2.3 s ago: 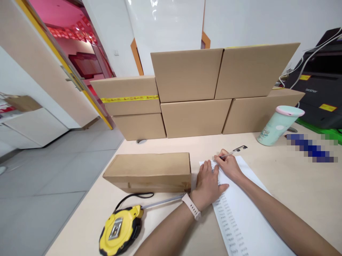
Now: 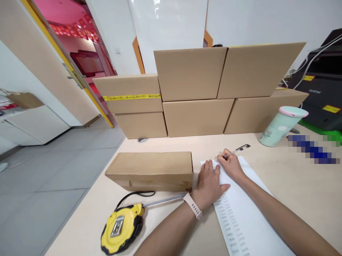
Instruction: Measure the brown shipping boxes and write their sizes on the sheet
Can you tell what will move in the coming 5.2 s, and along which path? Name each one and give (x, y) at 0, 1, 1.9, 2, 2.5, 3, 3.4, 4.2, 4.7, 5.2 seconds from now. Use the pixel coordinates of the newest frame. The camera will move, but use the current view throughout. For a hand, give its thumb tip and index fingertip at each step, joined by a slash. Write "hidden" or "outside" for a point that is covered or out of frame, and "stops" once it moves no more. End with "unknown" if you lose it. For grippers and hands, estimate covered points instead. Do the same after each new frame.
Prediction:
small brown shipping box with white label: (152, 171) (152, 171) (152, 171) (152, 171) (152, 171) (152, 171) (151, 184) (143, 195) (158, 212) (163, 209)
yellow and black tape measure: (122, 228) (122, 228) (122, 228) (122, 228) (122, 228) (122, 228) (122, 237) outside outside (114, 212)
black and clear pen: (234, 151) (236, 152) (236, 151) (236, 151) (237, 161) (219, 165) stops
right hand: (218, 156)/(224, 159) (219, 155)/(225, 160) (220, 155)/(226, 159) (220, 155)/(226, 159) (223, 154)/(223, 156) (223, 152)/(216, 145) (161, 189)/(155, 154) (169, 194)/(151, 174) (196, 215)/(189, 200) (189, 191)/(184, 182)

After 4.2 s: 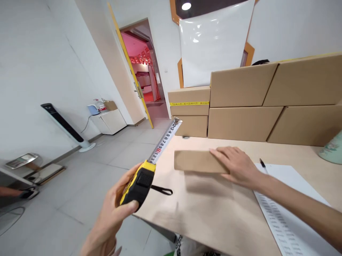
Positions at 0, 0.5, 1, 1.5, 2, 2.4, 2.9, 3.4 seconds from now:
small brown shipping box with white label: (203, 164) (213, 178) (216, 176) stops
yellow and black tape measure: (139, 186) (172, 176) (190, 166) (173, 162) (172, 164) stops
left hand: (140, 198)/(143, 167) (172, 177)/(178, 169) (192, 161)/(195, 163) (172, 153)/(176, 159) (167, 153)/(172, 161) stops
right hand: (220, 169)/(209, 152) (243, 189)/(238, 175) (238, 169)/(232, 164) (245, 171)/(243, 168) (245, 174)/(242, 170) (249, 180)/(244, 172) (247, 177)/(243, 171) (247, 177)/(243, 170)

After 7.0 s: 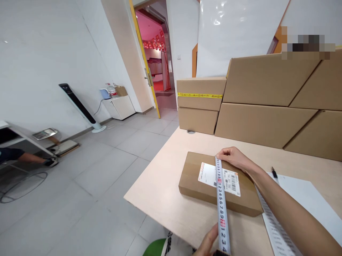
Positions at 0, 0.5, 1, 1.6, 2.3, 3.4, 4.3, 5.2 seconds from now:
small brown shipping box with white label: (216, 183) (216, 183) (216, 183) (216, 183) (221, 153) (222, 149) stops
yellow and black tape measure: hidden hidden hidden (172, 200) (181, 174) (190, 190) (192, 193) (192, 193)

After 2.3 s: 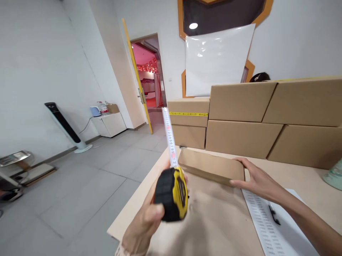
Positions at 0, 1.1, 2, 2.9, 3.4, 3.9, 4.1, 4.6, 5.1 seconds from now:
small brown shipping box with white label: (211, 168) (212, 164) (212, 164) (212, 164) (212, 164) (210, 160) stops
yellow and black tape measure: (172, 194) (181, 211) (185, 214) (184, 215) (184, 216) (183, 232) (169, 232) (176, 210) (173, 199)
black and clear pen: (273, 213) (273, 213) (273, 213) (273, 213) (273, 213) (273, 213) (273, 213) (273, 213) (279, 190)
left hand: (162, 208)/(172, 163) (167, 195)/(196, 197) (170, 204)/(197, 195) (170, 206)/(197, 194) (171, 209)/(198, 194) outside/(190, 201) (149, 254)/(183, 200) (162, 228)/(188, 187) (163, 207)/(184, 179)
right hand: (232, 179)/(232, 162) (221, 140)/(214, 144) (219, 140)/(212, 147) (219, 140)/(212, 147) (219, 140)/(212, 148) (251, 152)/(245, 145) (255, 192)/(251, 188) (263, 193)/(271, 198) (281, 193)/(268, 191)

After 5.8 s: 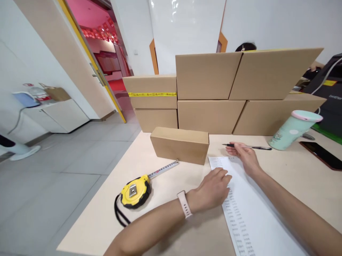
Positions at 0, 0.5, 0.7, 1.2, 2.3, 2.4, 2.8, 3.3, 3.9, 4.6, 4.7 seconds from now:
black and clear pen: (247, 147) (245, 141) (241, 136) (236, 139) (236, 143) (236, 143) (236, 144) (237, 145) stops
left hand: (230, 191)/(233, 180) (239, 195)/(228, 173) stops
right hand: (233, 143)/(231, 145) (224, 150)/(226, 152) (223, 150)/(227, 153) (223, 152)/(229, 158) (223, 153)/(229, 157) stops

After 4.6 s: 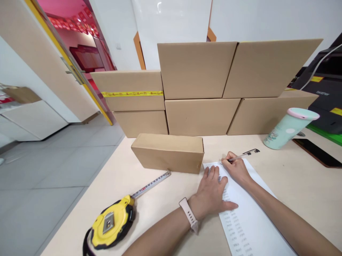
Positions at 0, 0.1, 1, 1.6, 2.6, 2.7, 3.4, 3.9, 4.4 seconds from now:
small brown shipping box with white label: (169, 153) (169, 153) (169, 153) (169, 153) (169, 153) (169, 153) (171, 157) (167, 205) (170, 203)
yellow and black tape measure: (112, 223) (112, 223) (112, 223) (112, 223) (112, 223) (112, 223) (79, 255) outside (98, 237)
black and clear pen: (240, 156) (240, 156) (242, 155) (241, 155) (232, 187) stops
left hand: (241, 211)/(227, 183) (240, 211)/(226, 183) (241, 211)/(225, 183) (240, 211)/(225, 183) (183, 236)/(179, 190) (140, 242)/(138, 194) outside/(100, 215) outside (109, 230)/(135, 206)
right hand: (222, 159)/(228, 163) (222, 160)/(228, 163) (223, 159)/(229, 163) (224, 160)/(230, 163) (230, 160)/(226, 148) (230, 157)/(229, 144) (177, 162)/(172, 142) (196, 231)/(175, 240) (194, 196)/(187, 180)

